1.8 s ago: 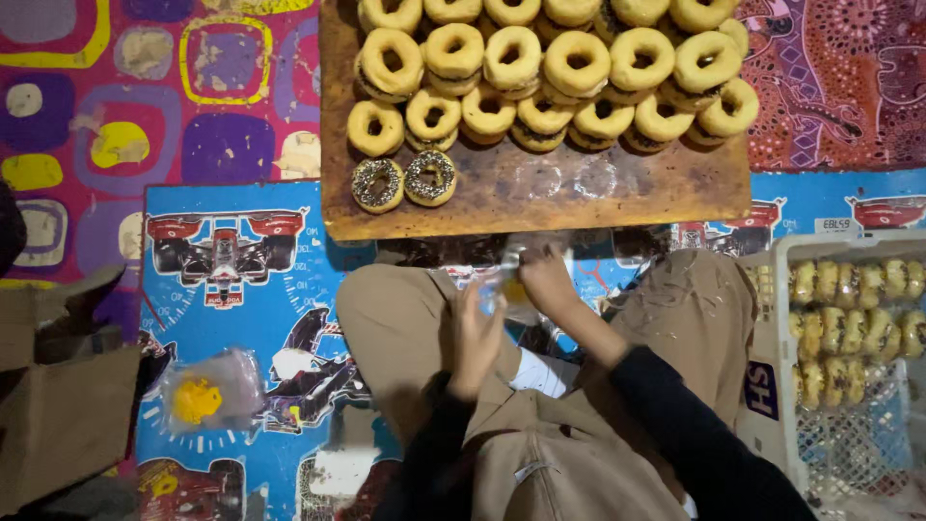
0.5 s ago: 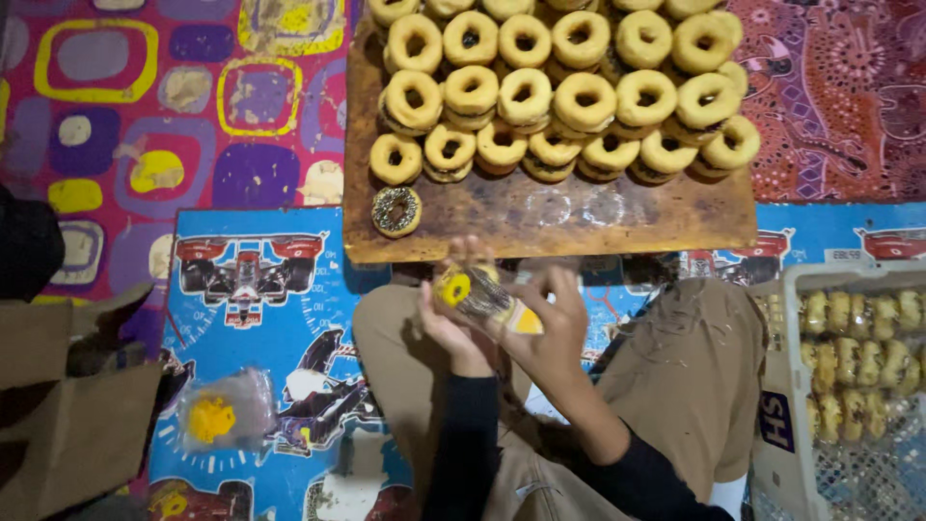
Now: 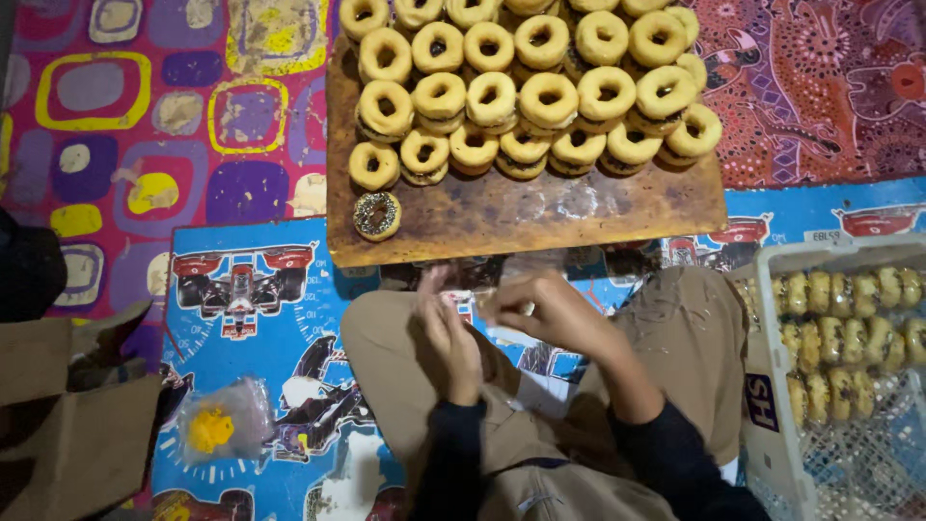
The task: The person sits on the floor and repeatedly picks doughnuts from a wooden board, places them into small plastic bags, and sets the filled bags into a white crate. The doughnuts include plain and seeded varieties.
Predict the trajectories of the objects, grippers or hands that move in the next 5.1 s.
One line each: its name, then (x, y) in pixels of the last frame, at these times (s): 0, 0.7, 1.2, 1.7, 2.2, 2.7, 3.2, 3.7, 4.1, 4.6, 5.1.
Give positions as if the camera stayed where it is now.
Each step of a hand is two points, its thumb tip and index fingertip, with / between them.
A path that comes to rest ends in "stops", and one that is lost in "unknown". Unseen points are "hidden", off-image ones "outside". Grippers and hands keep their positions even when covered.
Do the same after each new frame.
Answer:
seeded chocolate doughnut: (481, 298) (534, 316) (467, 328) (448, 309) (466, 273) stops
seeded chocolate doughnut: (376, 216) (376, 216) (376, 216) (376, 216) (376, 216) (376, 216) (413, 254) (439, 295) (468, 295) (522, 308) (470, 332)
clear plastic bag with yellow logo: (466, 292) (534, 312) (465, 325) (448, 312) (466, 273) stops
clear plastic bag with yellow logo: hidden hidden hidden (510, 306) (524, 272) (377, 302) (352, 291) (418, 291) (458, 295) (520, 312) (468, 334)
left hand: (450, 293)/(429, 278) (522, 334)/(521, 326) (442, 273)/(442, 281) (427, 310)/(421, 316) (520, 277)/(514, 274) (342, 299)/(354, 282) (317, 294)/(334, 281) (385, 282)/(388, 253) (444, 293)/(437, 264) (518, 345)/(513, 335) (462, 337)/(461, 339)
right hand: (493, 315)/(486, 303) (551, 338)/(543, 329) (498, 308)/(488, 278) (501, 306)/(507, 310) (533, 307)/(529, 300) (408, 340)/(394, 304) (404, 277)/(420, 228) (445, 324)/(451, 271) (493, 302)/(496, 284) (547, 335)/(537, 314) (596, 272)/(599, 267)

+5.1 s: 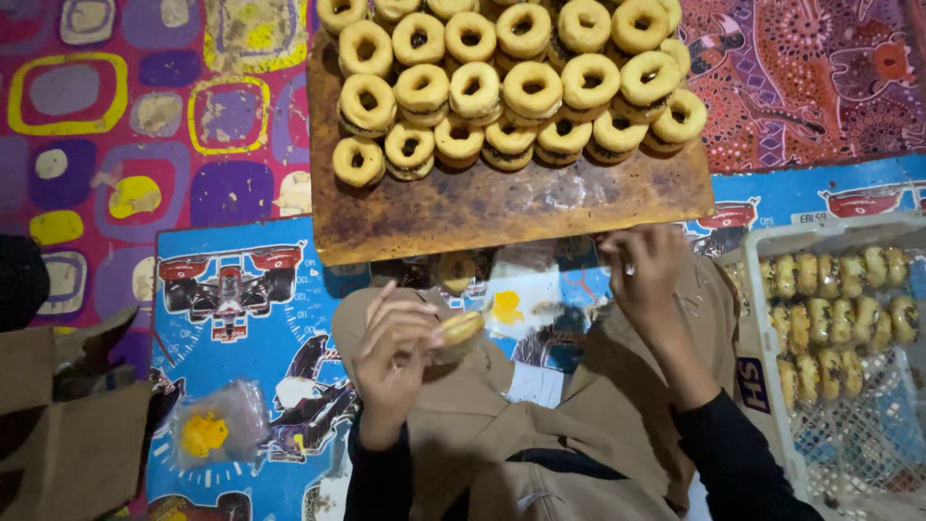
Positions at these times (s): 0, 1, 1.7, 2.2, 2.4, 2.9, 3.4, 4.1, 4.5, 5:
seeded chocolate doughnut: (459, 330) (464, 323) (421, 330) (460, 274) stops
seeded chocolate doughnut: (650, 78) (650, 78) (650, 78) (650, 78) (650, 78) (650, 78) (639, 68) (454, 251) (533, 342) (504, 310)
clear plastic bag with yellow logo: (456, 331) (464, 323) (421, 331) (460, 274) stops
clear plastic bag with yellow logo: hidden hidden (515, 301) (506, 300) (516, 276) (501, 260) (423, 241) (433, 244) (527, 335) (502, 312)
left hand: (452, 335)/(450, 337) (459, 342)/(452, 342) (399, 329)/(395, 338) (446, 275)/(439, 277) (515, 284)/(498, 275) (468, 245)/(488, 233) (395, 243)/(412, 227) (436, 256)/(455, 211) (478, 294)/(482, 267) (521, 333)/(507, 331)
right hand: (584, 265)/(588, 259) (597, 287)/(594, 284) (450, 337)/(447, 350) (519, 287)/(520, 287) (528, 306)/(527, 303) (539, 310)/(529, 271) (635, 106)/(652, 60) (493, 283)/(492, 264) (530, 323)/(522, 310) (544, 352)/(532, 335)

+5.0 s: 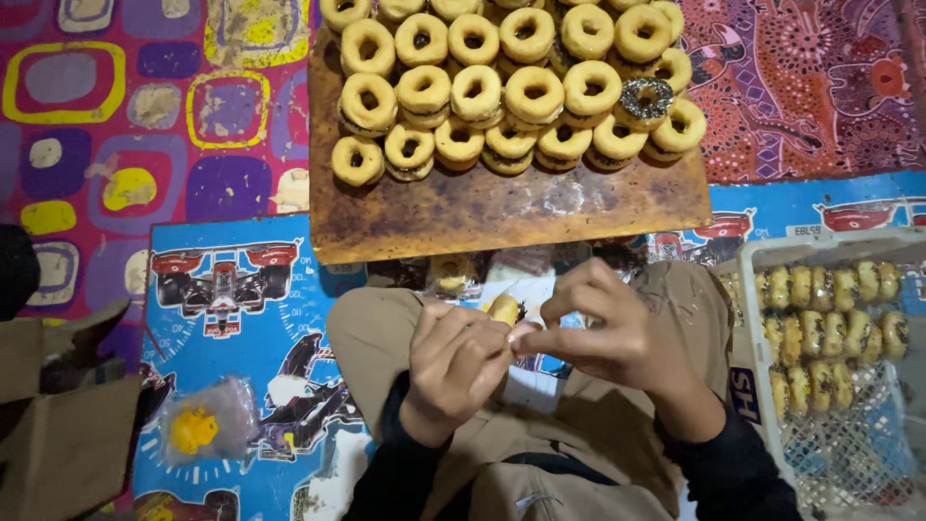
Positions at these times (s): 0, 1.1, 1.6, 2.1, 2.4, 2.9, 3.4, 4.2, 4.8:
seeded chocolate doughnut: (503, 311) (439, 321) (470, 275) (922, 346) (924, 364) (908, 363) hidden hidden hidden
clear plastic bag with yellow logo: (503, 314) (438, 320) (471, 273) (925, 345) (925, 363) (911, 362) hidden hidden hidden
clear plastic bag with yellow logo: hidden hidden hidden hidden hidden hidden (538, 306) (520, 296) (491, 268)
left hand: (521, 335)/(508, 334) (425, 321)/(407, 314) (460, 263)/(452, 269) (636, 323)/(646, 288) (597, 299)/(606, 277) (561, 302)/(571, 288) (482, 317)/(458, 293) (521, 284)/(504, 277) (454, 253)/(474, 239)
right hand: (543, 354)/(532, 337) (461, 323)/(472, 324) (468, 282)/(473, 275) (861, 353)/outside (892, 372)/outside (878, 351)/outside (650, 326)/(646, 324) (543, 301)/(532, 294) (524, 335)/(506, 289)

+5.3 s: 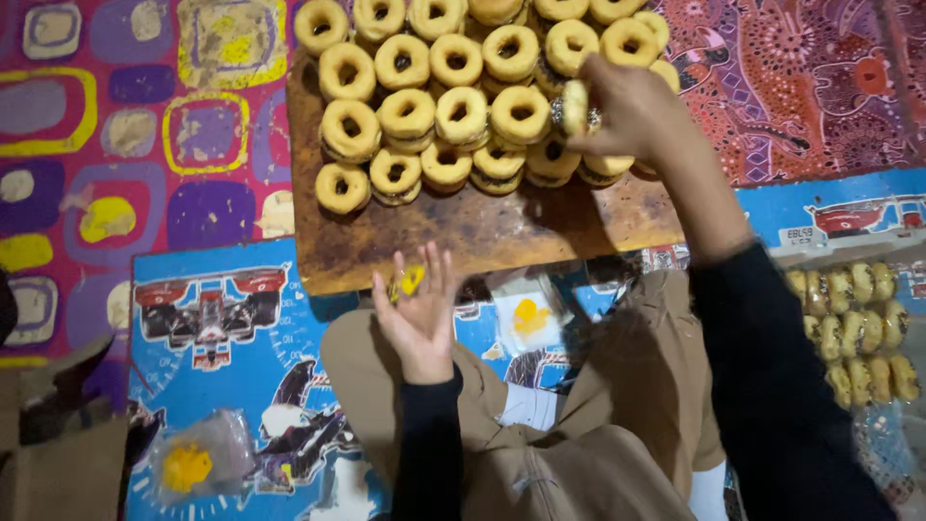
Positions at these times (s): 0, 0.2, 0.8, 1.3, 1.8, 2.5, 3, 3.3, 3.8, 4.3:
seeded chocolate doughnut: (573, 109) (526, 308) (477, 312) (530, 343) (496, 388) (411, 355) (439, 313) (453, 292) stops
clear plastic bag with yellow logo: (408, 282) (426, 282) (463, 314) (533, 353) (497, 393) (411, 356) (439, 313) (453, 292) stops
clear plastic bag with yellow logo: hidden hidden hidden hidden hidden (531, 312) (521, 317) (524, 308) (520, 325) (454, 265)
left hand: (377, 278)/(398, 257) (396, 274)/(416, 247) (456, 308)/(436, 285) (524, 380)/(516, 375) (475, 369)/(475, 369) (389, 360)/(382, 364) (469, 293)/(455, 293) (550, 325)/(553, 321) (486, 315)/(505, 294) (432, 275)/(454, 264)
right hand: (565, 146)/(585, 86) (534, 325)/(554, 275) (507, 306)/(506, 290) (555, 375)/(538, 357) (617, 329)/(607, 304) (479, 366)/(496, 378) (514, 281)/(507, 263) (542, 349)/(535, 332) (522, 386)/(512, 346) (621, 143)/(669, 111)

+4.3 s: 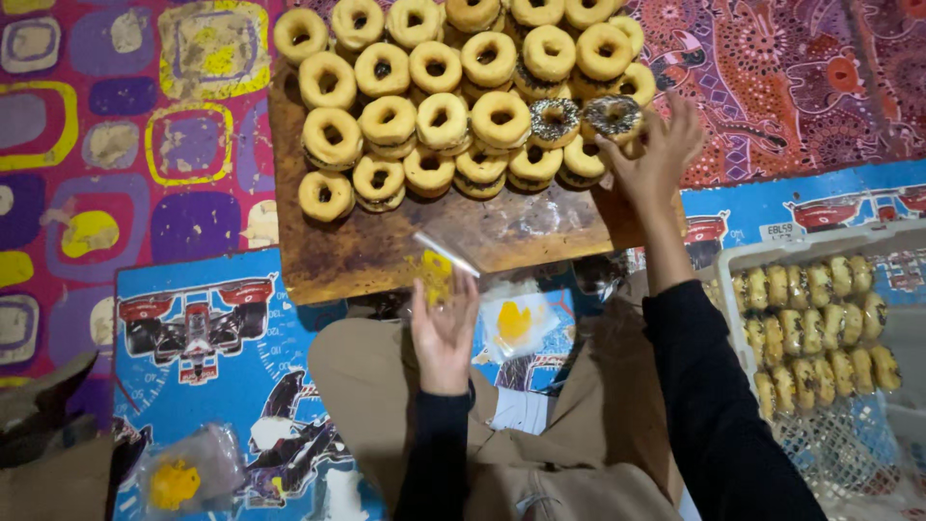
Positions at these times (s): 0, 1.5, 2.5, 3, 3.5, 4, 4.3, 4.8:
seeded chocolate doughnut: (612, 117) (467, 360) (552, 401) (508, 390) (411, 357) (402, 384) (418, 406) (432, 307)
clear plastic bag with yellow logo: (437, 272) (444, 339) (549, 398) (508, 393) (411, 357) (402, 386) (415, 407) (432, 307)
clear plastic bag with yellow logo: hidden hidden (527, 509) (527, 509) (527, 509) (527, 509) (315, 384) (487, 333)
left hand: (416, 283)/(438, 270) (454, 342)/(473, 297) (535, 399)/(525, 386) (509, 410)/(504, 403) (378, 334)/(380, 337) (390, 399)/(384, 406) (403, 409)/(395, 412) (419, 299)/(403, 296)
right hand: (600, 142)/(645, 109) (493, 382)/(498, 339) (566, 377)/(556, 351) (530, 389)/(526, 392) (426, 318)/(426, 321) (411, 362)/(425, 351) (364, 352)/(367, 345) (526, 318)/(538, 304)

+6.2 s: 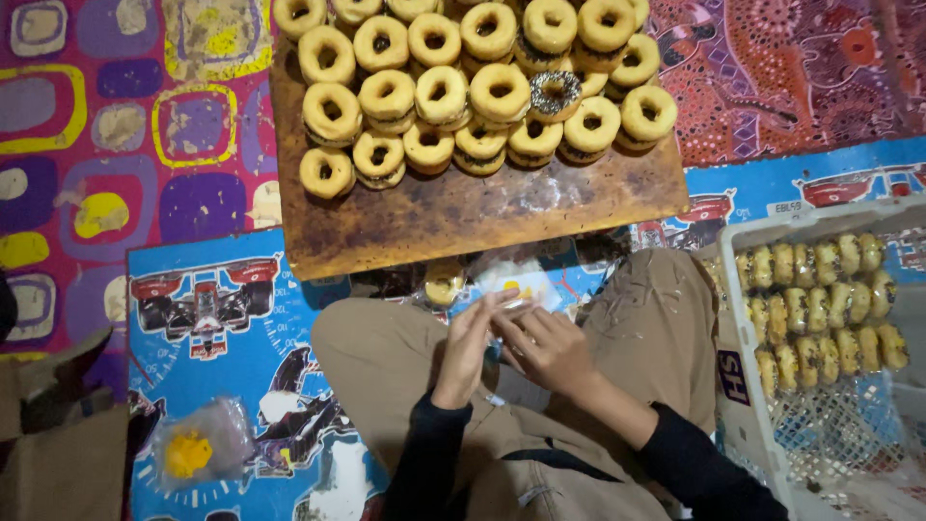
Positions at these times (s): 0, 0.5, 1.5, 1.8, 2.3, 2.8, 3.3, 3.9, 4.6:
seeded chocolate doughnut: (499, 91) (499, 91) (487, 197) (456, 294) (475, 298) (506, 326) (493, 354) (410, 345) (456, 290)
clear plastic bag with yellow logo: (509, 298) (499, 269) (340, 252) (382, 318) (463, 364) (513, 350) (501, 370) (405, 334) (481, 266)
left hand: (476, 297)/(510, 298) (559, 308)/(560, 285) (347, 263)/(370, 240) (383, 279)/(400, 234) (432, 297)/(403, 265) (501, 374)/(504, 356) (482, 377)/(480, 367) (390, 342)/(378, 356) (456, 274)/(434, 285)
right hand: (504, 343)/(498, 312) (520, 318)/(497, 285) (508, 215)/(510, 165) (479, 318)/(488, 282) (472, 316)/(472, 303) (534, 356)/(521, 334) (610, 260)/(605, 248) (436, 333)/(437, 352) (454, 289)/(477, 277)

